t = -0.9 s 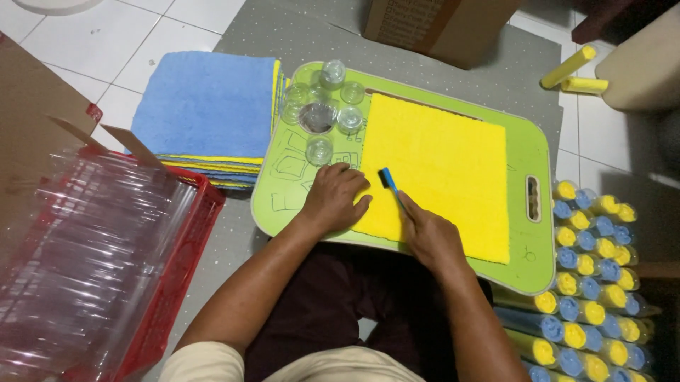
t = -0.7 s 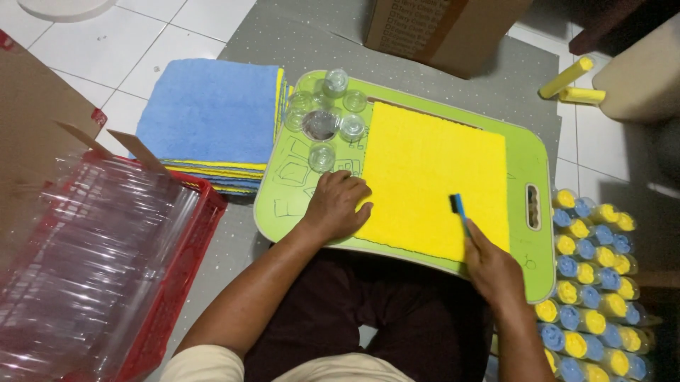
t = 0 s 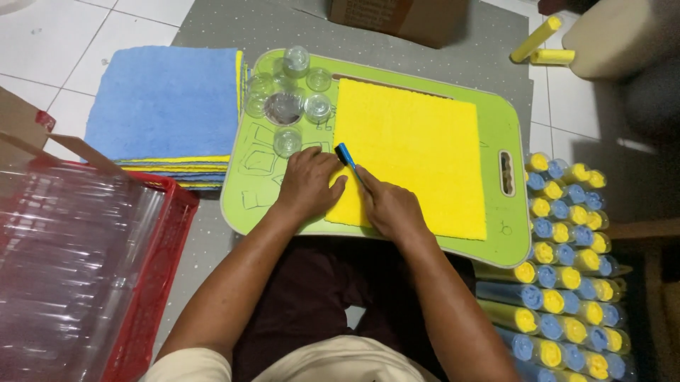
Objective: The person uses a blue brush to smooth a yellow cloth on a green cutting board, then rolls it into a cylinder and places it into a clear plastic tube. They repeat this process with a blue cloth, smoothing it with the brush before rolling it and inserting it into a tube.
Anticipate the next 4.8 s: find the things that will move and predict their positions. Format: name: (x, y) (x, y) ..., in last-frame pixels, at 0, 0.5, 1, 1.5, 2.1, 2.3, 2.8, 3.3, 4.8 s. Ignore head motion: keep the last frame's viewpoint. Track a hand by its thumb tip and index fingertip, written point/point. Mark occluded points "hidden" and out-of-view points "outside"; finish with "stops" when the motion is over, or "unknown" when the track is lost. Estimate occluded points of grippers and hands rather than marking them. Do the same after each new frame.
blue brush with black bristles: (353, 168) (488, 193) (354, 154) (491, 186) (372, 148) (439, 160) (409, 139) (423, 145) (407, 116)
left hand: (344, 177)/(341, 166) (343, 178)/(339, 169) (348, 166)/(344, 156) (346, 168)/(342, 157) (347, 154)/(345, 146) (347, 155)/(345, 147) (351, 148)/(350, 139) (348, 150)/(345, 143) (348, 125)/(345, 118)
right hand: (366, 190)/(358, 169) (490, 216)/(491, 197) (369, 177)/(360, 158) (495, 206)/(494, 187) (384, 170)/(377, 153) (445, 184)/(442, 166) (419, 169)/(415, 147) (427, 170)/(422, 151) (414, 148)/(410, 125)

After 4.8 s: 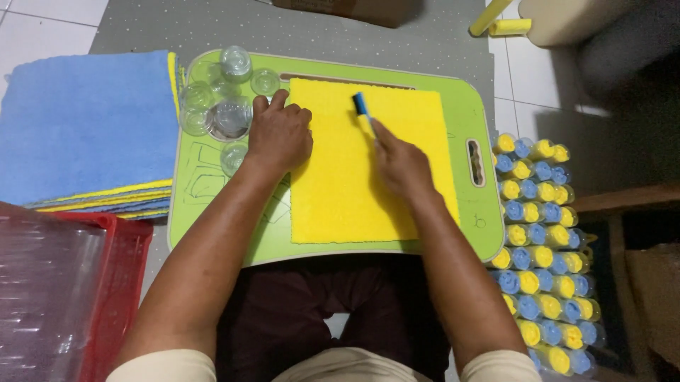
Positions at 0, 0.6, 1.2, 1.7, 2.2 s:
blue brush with black bristles: (368, 117) (449, 135) (326, 112) (460, 112) (344, 97)
left hand: (306, 131)/(302, 122) (307, 131)/(303, 124) (307, 121)/(303, 111) (309, 119)/(306, 108) (308, 110)/(303, 98)
right hand: (379, 151)/(373, 126) (451, 155)/(451, 137) (340, 135)/(332, 117) (459, 135)/(460, 116) (357, 119)/(352, 101)

